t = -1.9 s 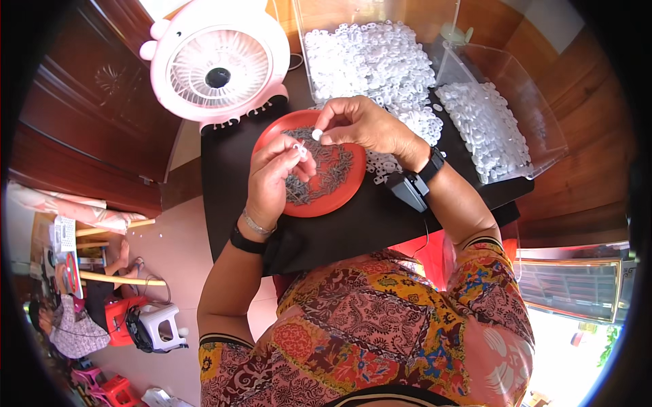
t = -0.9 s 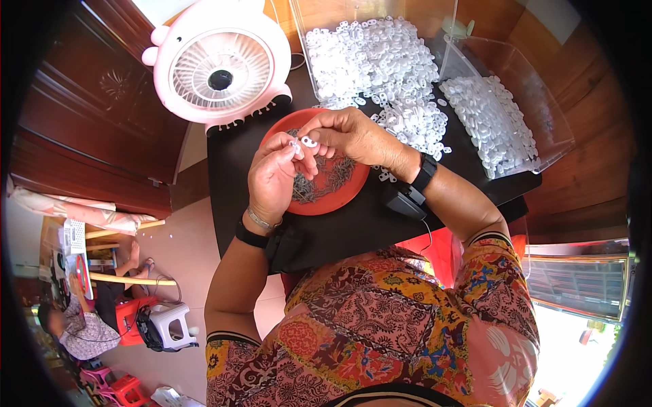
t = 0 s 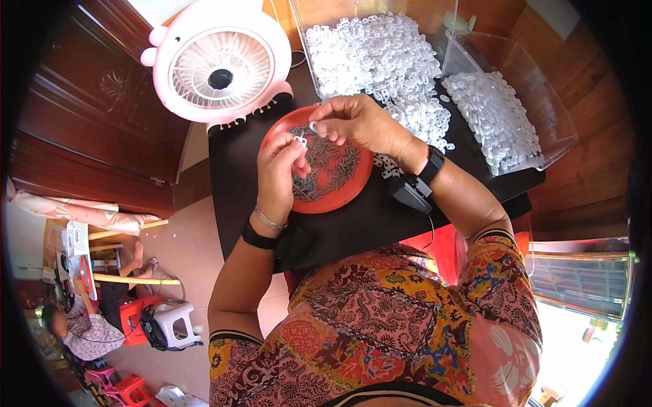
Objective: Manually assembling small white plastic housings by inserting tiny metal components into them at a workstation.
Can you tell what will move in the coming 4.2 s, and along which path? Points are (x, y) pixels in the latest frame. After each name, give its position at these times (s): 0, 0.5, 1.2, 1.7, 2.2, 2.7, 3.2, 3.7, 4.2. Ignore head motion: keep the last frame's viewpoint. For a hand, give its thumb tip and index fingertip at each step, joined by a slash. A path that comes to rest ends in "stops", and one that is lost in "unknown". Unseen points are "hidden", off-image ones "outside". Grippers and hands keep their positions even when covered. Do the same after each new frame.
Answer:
white plastic housing cover: (314, 126) (312, 133) (307, 137) (310, 141) (311, 146) hidden hidden hidden hidden
pile of white plastic housings: (420, 122) (420, 122) (420, 122) (420, 122) (420, 122) (420, 122) (420, 122) (420, 122) (380, 97)
right hand: (319, 131)/(313, 128) (318, 133)/(311, 129) (314, 150)/(307, 135) (314, 159)/(304, 138) (312, 160)/(308, 145) (309, 154)/(306, 142) (463, 69)/(467, 46) (412, 171)/(448, 128) (402, 113)/(407, 96)

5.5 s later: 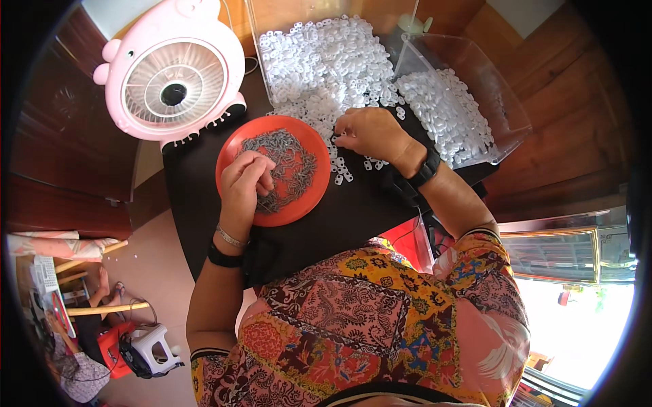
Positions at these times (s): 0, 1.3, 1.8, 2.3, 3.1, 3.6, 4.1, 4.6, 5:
white plastic housing base: hidden (244, 150) (253, 153) (263, 158) (284, 166) (267, 160) stops
left hand: (260, 158)/(271, 167) (239, 149)/(252, 158) (248, 151)/(256, 163) (257, 156)/(265, 165) (279, 170)/(282, 175) (260, 159)/(271, 165) (263, 160)/(269, 169) stops
right hand: (340, 140)/(344, 132) (282, 171)/(276, 161) (282, 154)/(281, 154) (275, 142)/(270, 144) (275, 153)/(267, 149) (273, 158)/(266, 158) (274, 142)/(278, 151) (273, 149)/(273, 155) (273, 153)/(274, 158)

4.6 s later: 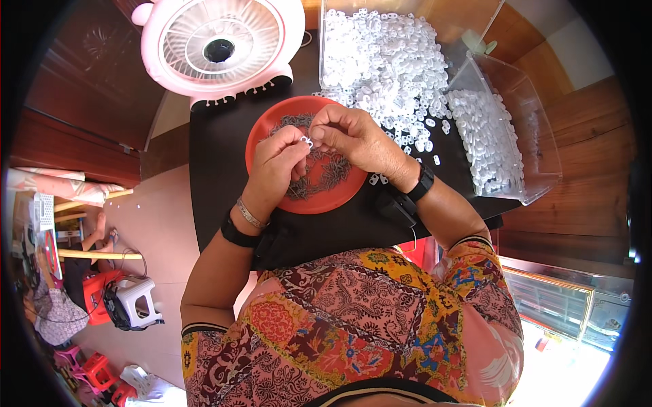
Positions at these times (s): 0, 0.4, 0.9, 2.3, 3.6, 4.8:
left hand: (305, 143)/(307, 152) (306, 144)/(307, 156) (307, 144)/(308, 156) (293, 137)/(302, 147) stops
right hand: (316, 132)/(314, 139) (314, 136)/(314, 142) (311, 137)/(313, 141) (318, 131)/(310, 120) (317, 125)/(315, 122) (312, 152)/(306, 134)

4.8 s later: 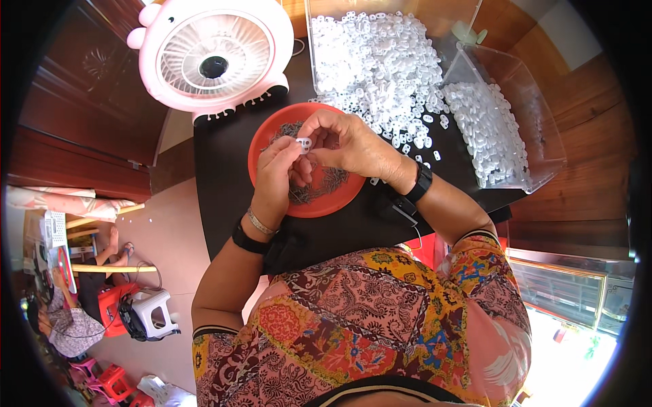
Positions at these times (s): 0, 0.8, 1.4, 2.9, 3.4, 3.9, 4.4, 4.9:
white plastic housing base: hidden hidden hidden hidden (334, 117) (309, 151) (310, 150) (282, 136)
right hand: (311, 157)/(304, 140) (305, 161)/(299, 143) (306, 157)/(301, 144) (359, 111)/(361, 108) (343, 121)/(343, 116) (320, 157)/(321, 150) (320, 160)/(319, 147) (335, 178)/(333, 167)

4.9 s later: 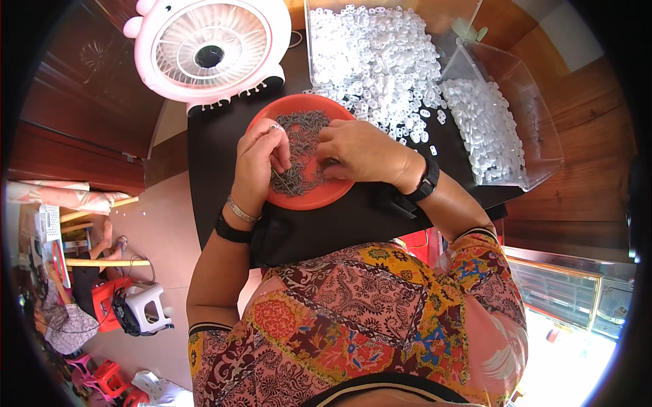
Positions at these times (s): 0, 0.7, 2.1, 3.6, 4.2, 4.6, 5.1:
white plastic housing base: (276, 127) (289, 136) (287, 134) (288, 135) (287, 134) (303, 141) (303, 145)
left hand: (274, 128)/(284, 144) (289, 141)/(293, 153) (286, 138)/(292, 152) (287, 139)/(293, 153) (286, 138)/(293, 152) (301, 143)/(316, 152) (300, 148)/(313, 159)
right hand: (329, 171)/(328, 159) (321, 144)/(317, 142) (323, 148)/(323, 141) (319, 183)/(315, 173) (318, 150)/(312, 144) (314, 134)/(310, 129) (311, 137)/(316, 143)

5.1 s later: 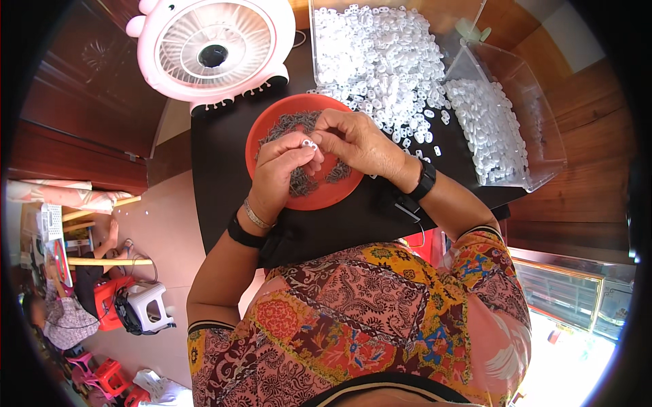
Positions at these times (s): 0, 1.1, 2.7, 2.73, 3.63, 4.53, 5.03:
white plastic housing base: (309, 144) (317, 152) (301, 139) (302, 140) (304, 139) (307, 141) (297, 135)
left hand: (306, 147)/(318, 159) (317, 159)/(318, 162) (300, 144)/(308, 151) (301, 144)/(310, 150) (303, 144)/(311, 154) (304, 145)/(315, 156) (298, 139)/(304, 152)
right hand: (316, 137)/(321, 143) (318, 142)/(324, 153) (324, 139)/(324, 139) (325, 138)/(324, 138) (320, 148)/(321, 144) (320, 150)/(322, 147) (322, 138)/(333, 140)

